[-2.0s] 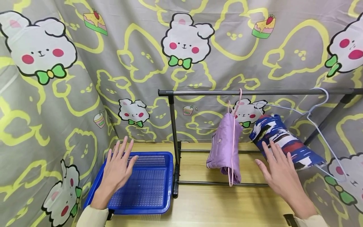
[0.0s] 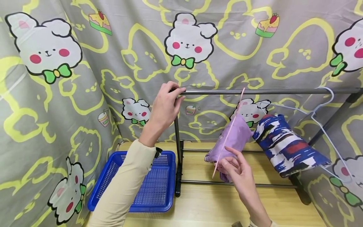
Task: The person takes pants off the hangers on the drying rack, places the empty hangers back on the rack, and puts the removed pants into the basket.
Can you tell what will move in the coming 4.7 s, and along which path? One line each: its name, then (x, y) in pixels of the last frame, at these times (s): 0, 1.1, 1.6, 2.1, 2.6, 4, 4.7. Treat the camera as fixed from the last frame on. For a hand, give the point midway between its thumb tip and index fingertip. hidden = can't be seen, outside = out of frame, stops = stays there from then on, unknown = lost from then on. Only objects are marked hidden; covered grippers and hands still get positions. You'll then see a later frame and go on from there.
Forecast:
purple shorts: (230, 144) (227, 143) (227, 147) (233, 151) (232, 153) (245, 184) (235, 187)
pink hanger: (231, 126) (236, 124) (242, 126) (246, 124) (246, 123) (258, 154) (244, 157)
left hand: (185, 92) (183, 90) (183, 90) (183, 90) (182, 90) (182, 90) (177, 113)
right hand: (225, 156) (232, 158) (254, 159) (272, 153) (277, 154) (308, 189) (293, 187)

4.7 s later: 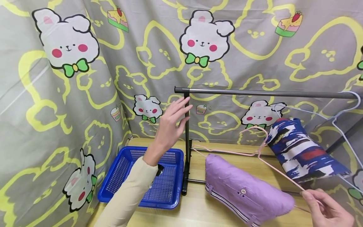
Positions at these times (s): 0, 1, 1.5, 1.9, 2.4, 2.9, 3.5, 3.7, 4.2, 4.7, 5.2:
purple shorts: (246, 190) (232, 190) (226, 191) (222, 194) (220, 195) (221, 196) (222, 195) (224, 194) (227, 196) (225, 196) (213, 192)
pink hanger: (257, 160) (237, 160) (226, 161) (219, 163) (214, 164) (214, 164) (209, 162) (205, 164) (203, 165) (209, 164) (223, 165)
left hand: (191, 111) (185, 166) (190, 175) (198, 179) (202, 184) (203, 184) (205, 181) (207, 180) (210, 181) (211, 186) (196, 180)
right hand: (310, 194) (287, 186) (275, 182) (268, 182) (265, 180) (264, 182) (259, 182) (254, 183) (249, 183) (252, 185) (267, 187)

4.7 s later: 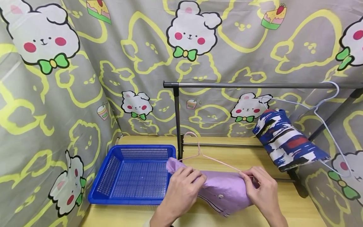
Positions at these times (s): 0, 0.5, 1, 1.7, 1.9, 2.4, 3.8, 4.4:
purple shorts: (217, 189) (205, 185) (194, 177) (191, 178) (191, 179) (193, 181) (196, 183) (195, 186)
pink hanger: (201, 158) (214, 159) (229, 151) (252, 126) (257, 121) (257, 121) (252, 121) (252, 121)
left hand: (203, 180) (189, 175) (173, 170) (169, 171) (170, 172) (171, 174) (176, 176) (181, 176)
right hand: (243, 177) (256, 177) (270, 178) (295, 162) (298, 157) (291, 154) (247, 166) (206, 184)

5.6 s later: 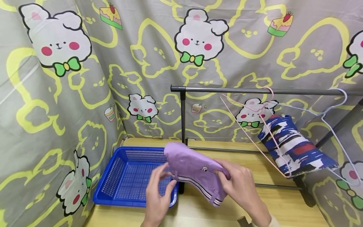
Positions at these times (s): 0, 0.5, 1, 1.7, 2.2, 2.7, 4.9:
purple shorts: (196, 172) (191, 167) (181, 170) (163, 169) (157, 165) (146, 155) (150, 184)
left hand: (172, 173) (179, 174) (172, 174) (132, 173) (133, 167) (127, 164) (145, 185)
right hand: (217, 167) (210, 174) (198, 183) (181, 171) (168, 163) (150, 158) (165, 184)

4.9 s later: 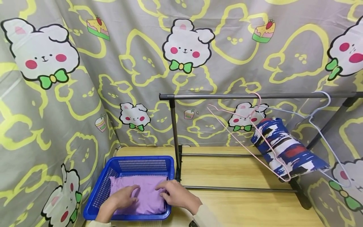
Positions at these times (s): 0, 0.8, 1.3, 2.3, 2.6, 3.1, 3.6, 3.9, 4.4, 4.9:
left hand: (138, 195) (156, 157) (169, 141) (185, 99) (187, 98) (185, 95) stops
right hand: (157, 193) (197, 179) (220, 171) (281, 165) (302, 158) (329, 152) (336, 153) (331, 153) (338, 152) (345, 157)

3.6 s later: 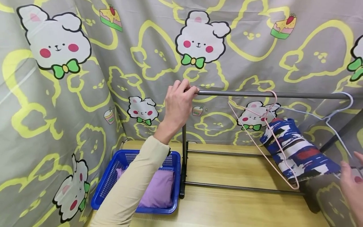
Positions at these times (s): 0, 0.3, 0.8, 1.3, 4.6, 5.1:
blue patterned shorts: (297, 150) (297, 150) (300, 152) (303, 156) hidden (265, 195)
light blue hanger: (326, 125) (325, 125) (329, 126) (330, 128) hidden (271, 169)
left hand: (198, 91) (198, 91) (199, 90) (197, 91) (185, 98) (175, 117)
right hand: (355, 158) (350, 157) (357, 157) outside unknown

